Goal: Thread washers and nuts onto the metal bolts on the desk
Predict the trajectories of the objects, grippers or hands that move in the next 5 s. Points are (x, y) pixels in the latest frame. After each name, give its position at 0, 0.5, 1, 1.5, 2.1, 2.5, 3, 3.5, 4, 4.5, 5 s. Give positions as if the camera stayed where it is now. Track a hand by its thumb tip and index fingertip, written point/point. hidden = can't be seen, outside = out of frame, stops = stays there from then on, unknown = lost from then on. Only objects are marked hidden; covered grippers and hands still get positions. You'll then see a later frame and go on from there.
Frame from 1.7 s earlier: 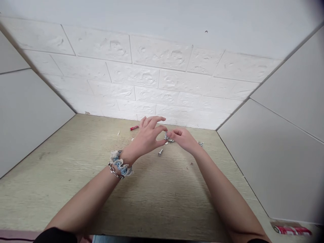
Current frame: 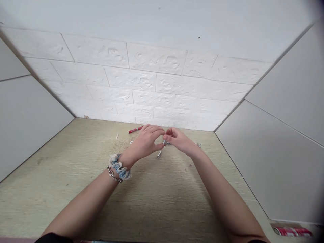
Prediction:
silver metal bolt: (164, 140) (163, 138) (163, 136) (164, 138) (166, 134) (164, 134) (167, 133) (162, 137) (165, 134) (166, 138) (169, 133)
left hand: (164, 143)/(165, 136) (163, 143)/(164, 135) (164, 138)/(163, 132) (165, 139)/(165, 139) (158, 133)/(163, 129) (164, 136)/(166, 133) (167, 134)/(167, 131) (162, 133)/(164, 141) (164, 130)/(164, 142) (166, 136)/(165, 145) (164, 136)/(162, 145)
right hand: (162, 136)/(165, 136) (165, 133)/(168, 134) (164, 133)/(161, 139) (165, 139)/(163, 140) (168, 135)/(165, 136) (166, 131)/(166, 134) (166, 135)/(168, 133) (166, 139)/(164, 138) (167, 129)/(167, 132) (165, 131)/(169, 145) (170, 136)/(170, 133)

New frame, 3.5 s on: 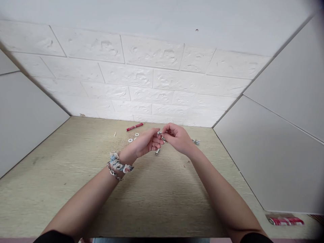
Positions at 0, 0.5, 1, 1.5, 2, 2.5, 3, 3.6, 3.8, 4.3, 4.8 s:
silver metal bolt: (160, 134) (163, 131) (164, 135) (167, 130) (165, 132) (165, 133) (166, 132) (168, 133) (167, 134) (167, 132) (162, 127)
flat silver washer: (162, 142) (162, 142) (162, 142) (162, 142) (162, 142) (161, 142) (159, 143) (159, 143) (159, 143) (159, 136) (159, 126)
left hand: (160, 130)/(162, 138) (162, 127)/(163, 139) (164, 133)/(163, 143) (162, 133)/(160, 142) (153, 143)/(153, 147) (154, 141)/(153, 145) (159, 144)/(158, 144) (158, 145)/(157, 146) (159, 145)/(157, 146) (159, 142)/(158, 143) (160, 125)/(164, 126)
right hand: (164, 136)/(162, 135) (165, 126)/(165, 129) (163, 128)/(167, 142) (168, 133)/(168, 130) (166, 134)/(164, 132) (165, 130)/(164, 133) (168, 130)/(166, 132) (170, 131)/(167, 134) (169, 131)/(166, 134) (169, 128)/(168, 132) (162, 131)/(162, 128)

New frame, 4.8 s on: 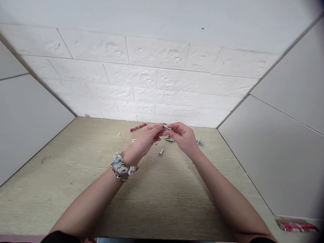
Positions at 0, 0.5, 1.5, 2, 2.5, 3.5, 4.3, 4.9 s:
silver metal bolt: (167, 128) (168, 130) (171, 129) (158, 125) (160, 127) (165, 127) (170, 129) (171, 129)
silver hex nut: hidden (156, 143) (156, 143) (156, 143) (160, 138) (171, 127) (176, 128) (176, 129)
left hand: (165, 125)/(169, 126) (165, 127)/(168, 124) (171, 136)/(176, 134) (158, 121)/(160, 122) (158, 127)/(160, 125) (162, 127)/(164, 124) (166, 129)/(168, 126) (167, 130)/(169, 127)
right hand: (167, 131)/(166, 128) (166, 133)/(165, 131) (169, 135)/(170, 124) (161, 137)/(159, 129) (157, 144)/(156, 148) (171, 127)/(167, 125) (174, 130)/(170, 127) (175, 128)/(169, 130)

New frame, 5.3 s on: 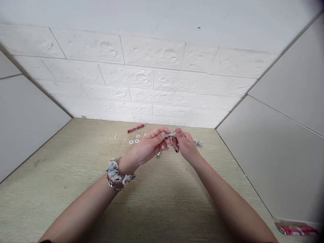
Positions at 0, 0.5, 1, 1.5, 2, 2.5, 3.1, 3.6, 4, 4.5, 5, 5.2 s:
silver metal bolt: (170, 136) (168, 133) (165, 131) (165, 131) (168, 134) (166, 132) (166, 132) (164, 132) (166, 135) (166, 136) (164, 137) (162, 138)
silver hex nut: (174, 135) (173, 133) (170, 130) (172, 132) (174, 134) (171, 132) (171, 133) (168, 133) (170, 135) (169, 136) (165, 139) (163, 138)
flat silver washer: (166, 136) (164, 134) (161, 131) (161, 131) (165, 134) (163, 132) (163, 132) (161, 132) (163, 135) (164, 135) (163, 136) (161, 137)
left hand: (168, 135)/(170, 134) (166, 133)/(167, 131) (161, 129)/(163, 127) (161, 130)/(163, 127) (166, 133)/(167, 131) (163, 132)/(165, 129) (164, 132)/(166, 129) (167, 137)/(170, 131) (165, 138)/(169, 133) (166, 140)/(167, 133) (163, 140)/(167, 138) (164, 141)/(164, 140)
right hand: (176, 127)/(174, 146) (183, 124)/(167, 136) (169, 134)/(168, 128) (175, 130)/(177, 145) (174, 128)/(174, 142) (172, 132)/(171, 142) (170, 136)/(165, 132) (169, 135)/(165, 133) (170, 133)/(167, 136) (171, 132)/(171, 142) (166, 133)/(161, 142) (163, 138)/(161, 144)

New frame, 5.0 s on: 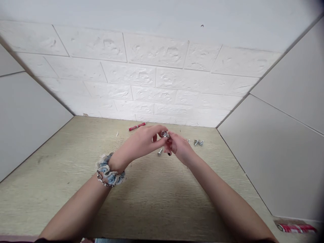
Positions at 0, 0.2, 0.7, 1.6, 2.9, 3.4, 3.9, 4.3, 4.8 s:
silver metal bolt: (166, 135) (164, 136) (161, 134) (168, 135) (171, 131) (168, 130) (169, 134) (170, 135) (169, 137)
silver hex nut: (167, 136) (165, 136) (162, 134) hidden (173, 132) (170, 130) (171, 134) (171, 135) (170, 137)
left hand: (165, 138)/(168, 136) (166, 139)/(166, 137) (165, 136)/(164, 136) (171, 139)/(171, 135) (168, 133)/(173, 128) (168, 127)/(171, 127) (168, 129)/(171, 131) (169, 130)/(172, 132) (171, 135)/(175, 135)
right hand: (168, 131)/(163, 140) (165, 136)/(163, 142) (160, 140)/(161, 137) (169, 141)/(162, 138) (176, 136)/(169, 131) (174, 137)/(171, 129) (171, 141)/(177, 142) (172, 139)/(171, 137) (172, 137)/(177, 146)

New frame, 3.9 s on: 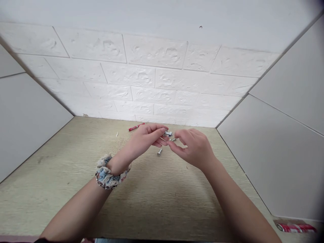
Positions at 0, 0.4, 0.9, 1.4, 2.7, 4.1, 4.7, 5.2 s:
silver metal bolt: (168, 134) (169, 135) (168, 137) (168, 138) (170, 141) (166, 137) (170, 143) (166, 141)
silver hex nut: (170, 134) (170, 135) (170, 137) (169, 139) (170, 141) (166, 138) (166, 140) (166, 141)
left hand: (168, 129)/(170, 131) (168, 130)/(172, 132) (170, 135)/(174, 135) (177, 145)/(178, 141) (172, 145)/(176, 136) (168, 141)/(171, 132) (170, 149)/(176, 143) (167, 146)/(171, 138)
right hand: (170, 141)/(176, 142) (171, 139)/(170, 137) (171, 137)/(176, 146) (172, 134)/(176, 146) (170, 144)/(179, 146) (177, 136)/(187, 143) (163, 147)/(173, 153) (176, 141)/(187, 148)

